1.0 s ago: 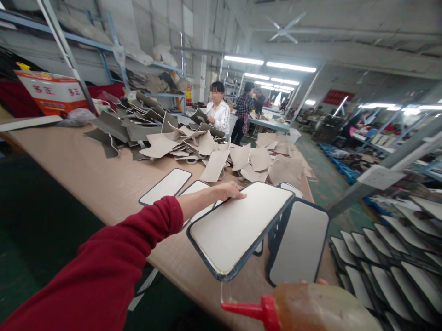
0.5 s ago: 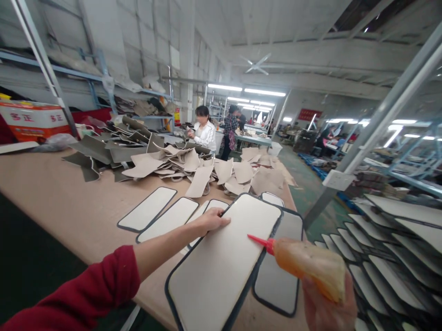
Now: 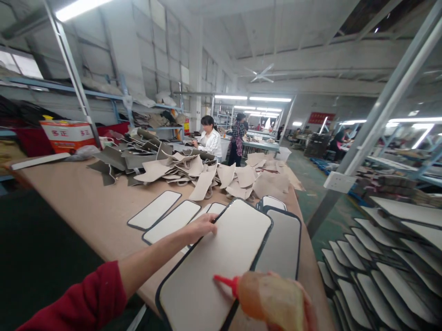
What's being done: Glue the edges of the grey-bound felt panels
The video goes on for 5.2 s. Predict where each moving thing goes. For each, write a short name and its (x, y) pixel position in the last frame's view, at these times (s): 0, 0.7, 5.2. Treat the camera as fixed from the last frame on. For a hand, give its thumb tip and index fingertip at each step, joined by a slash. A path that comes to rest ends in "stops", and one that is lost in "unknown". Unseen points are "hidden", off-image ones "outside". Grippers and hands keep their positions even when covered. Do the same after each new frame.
glue squeeze bottle with red nozzle: (268, 299) (256, 265) hidden
grey-bound felt panel: (215, 267) (168, 272) hidden
left hand: (216, 234)/(229, 227) (183, 237)/(203, 223) (203, 225)/(211, 223)
right hand: (276, 313)/(292, 285) (251, 275)/(274, 255) unknown

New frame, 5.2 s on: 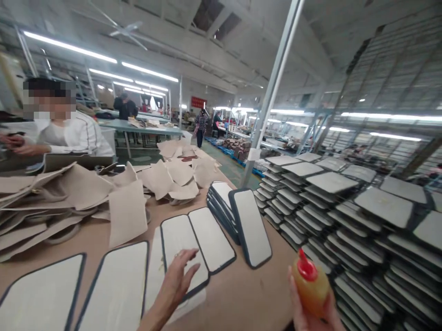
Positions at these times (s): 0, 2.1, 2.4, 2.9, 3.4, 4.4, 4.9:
glue squeeze bottle with red nozzle: hidden (332, 187) (321, 189) (313, 210) (326, 218) (335, 220) (339, 221)
grey-bound felt panel: (251, 227) (294, 243) (305, 313) outside outside outside outside
left hand: (195, 262)/(200, 251) (277, 216)/(275, 211) (284, 247)/(282, 251) (303, 292)/(306, 298) (343, 307)/(341, 308) (349, 308)/(333, 313) (292, 285)/(289, 288)

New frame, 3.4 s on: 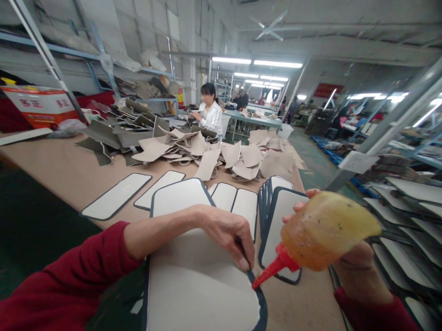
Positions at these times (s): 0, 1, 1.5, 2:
glue squeeze bottle with red nozzle: (325, 232) (348, 250) (360, 261) (356, 256)
grey-bound felt panel: (197, 267) (186, 272) (181, 259) (181, 258)
left hand: (252, 286)/(251, 287) (249, 282)/(242, 280) (234, 242)/(235, 247) (235, 233)/(233, 237)

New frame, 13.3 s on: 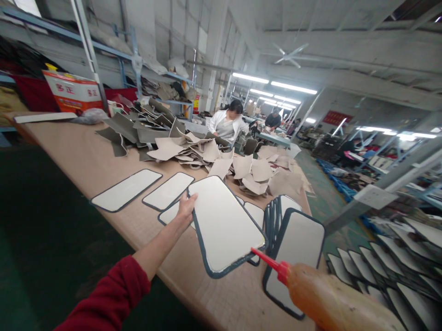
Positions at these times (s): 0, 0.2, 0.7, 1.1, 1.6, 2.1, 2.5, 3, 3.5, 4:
glue squeeze bottle with red nozzle: hidden (315, 302) (279, 272) (257, 253) (232, 231) (228, 225) (230, 230) (234, 229) (297, 247) (326, 234)
grey-bound felt panel: (224, 223) (225, 224) (209, 202) (215, 203) (204, 209) (204, 212) (203, 214) (203, 219) (182, 224) (166, 250)
left hand: (199, 194)/(196, 191) (197, 195)/(196, 193) (181, 192)/(176, 193) (182, 205)/(177, 208) (177, 230)/(174, 229) unknown

